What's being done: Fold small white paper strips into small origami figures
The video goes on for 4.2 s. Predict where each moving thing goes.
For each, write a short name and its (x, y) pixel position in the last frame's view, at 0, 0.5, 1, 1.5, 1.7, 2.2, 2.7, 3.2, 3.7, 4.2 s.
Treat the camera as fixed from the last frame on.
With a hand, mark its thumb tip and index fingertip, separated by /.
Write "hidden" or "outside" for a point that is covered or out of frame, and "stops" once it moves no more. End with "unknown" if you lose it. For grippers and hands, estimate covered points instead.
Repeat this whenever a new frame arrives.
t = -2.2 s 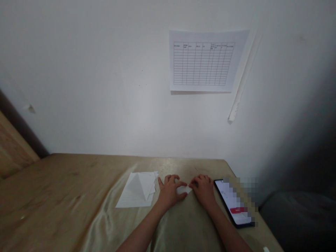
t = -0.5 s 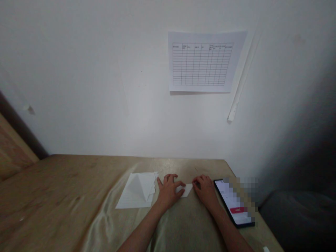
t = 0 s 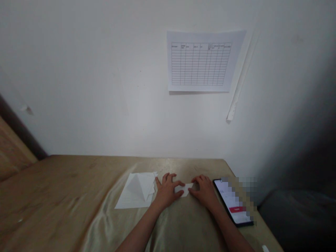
right hand: (191, 188)/(192, 183) (189, 194)/(192, 183) (190, 192)/(192, 184) (194, 186)/(193, 184) (195, 184)/(193, 183) (196, 181)/(194, 182) (192, 186)/(192, 182) (189, 196)/(190, 183) (190, 192)/(187, 188) (191, 194)/(187, 188)

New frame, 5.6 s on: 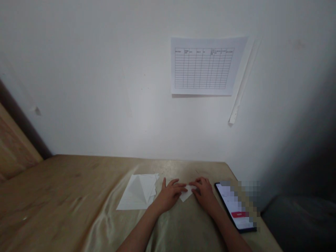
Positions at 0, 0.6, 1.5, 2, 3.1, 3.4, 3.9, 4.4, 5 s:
small folded white paper: (185, 193) (185, 192) (184, 188) (182, 187) (184, 191) stops
left hand: (179, 195)/(188, 192) (183, 199)/(187, 188) (186, 201)/(185, 187) (181, 192)/(182, 188) (183, 198)/(184, 192) (183, 199)/(183, 191) (184, 197)/(183, 191) (185, 198)/(183, 190) (185, 198)/(186, 191)
right hand: (194, 190)/(190, 184) (194, 190)/(190, 188) (194, 193)/(188, 182) (188, 196)/(185, 193) (192, 189)/(190, 190) (190, 189)/(188, 189) stops

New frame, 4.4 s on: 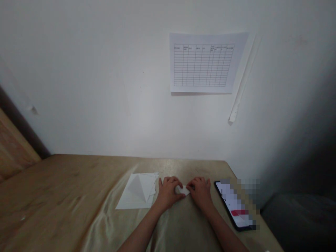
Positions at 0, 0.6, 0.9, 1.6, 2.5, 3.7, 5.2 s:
right hand: (189, 186)/(188, 188) (189, 186)/(188, 188) (190, 186)/(189, 183) (190, 189)/(190, 183) (196, 181)/(192, 182) (187, 195)/(191, 185) (195, 184)/(191, 183)

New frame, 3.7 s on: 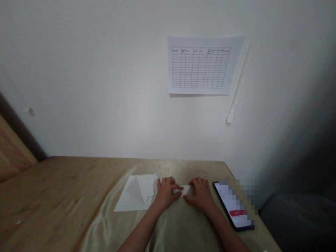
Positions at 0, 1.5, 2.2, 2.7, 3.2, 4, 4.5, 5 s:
left hand: (181, 194)/(183, 190) (181, 194)/(183, 189) (181, 194)/(183, 189) (181, 194)/(183, 189) (180, 193)/(181, 183) (179, 189)/(182, 184) (178, 183)/(178, 183) (179, 185)/(179, 180)
right hand: (186, 196)/(189, 186) (194, 185)/(190, 184) (193, 185)/(191, 183) (190, 191)/(191, 183) (186, 197)/(189, 183) (189, 189)/(188, 188) (186, 190)/(187, 186) (188, 188)/(187, 190)

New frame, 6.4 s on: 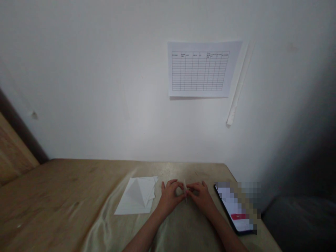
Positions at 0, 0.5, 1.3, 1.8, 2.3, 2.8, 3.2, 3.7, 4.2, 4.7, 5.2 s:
left hand: (185, 196)/(184, 190) (181, 197)/(184, 184) (178, 196)/(183, 191) (177, 196)/(183, 194) (183, 199)/(185, 190) (184, 199)/(185, 188) (184, 199)/(185, 188) (184, 198)/(183, 189) (183, 198)/(179, 199) (182, 197)/(182, 190) (183, 198)/(183, 189)
right hand: (187, 191)/(185, 188) (190, 191)/(187, 186) (192, 195)/(184, 192) (193, 197)/(185, 195) (194, 198)/(186, 195) (191, 196)/(186, 192) (192, 197)/(185, 190) stops

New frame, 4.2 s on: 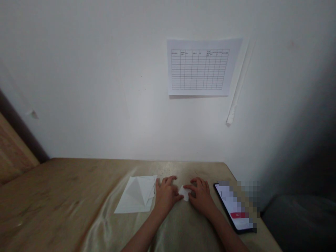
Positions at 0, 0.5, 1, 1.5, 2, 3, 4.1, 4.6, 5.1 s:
small folded white paper: (184, 193) (184, 193) (184, 193) (184, 193) (184, 193) (184, 193) (184, 193) (190, 185) (187, 189)
left hand: (182, 197)/(179, 198) (182, 196)/(182, 189) (182, 196)/(182, 188) (182, 196)/(182, 187) (182, 196)/(182, 187) (181, 197)/(180, 195) (181, 198)/(183, 185) (181, 196)/(182, 179) (181, 192)/(183, 181)
right hand: (191, 195)/(184, 188) (191, 195)/(185, 188) (190, 196)/(184, 187) (190, 195)/(191, 194) (192, 195)/(189, 187) (189, 194)/(191, 193) (190, 194)/(187, 189) (195, 184)/(194, 185) (189, 192)/(186, 192)

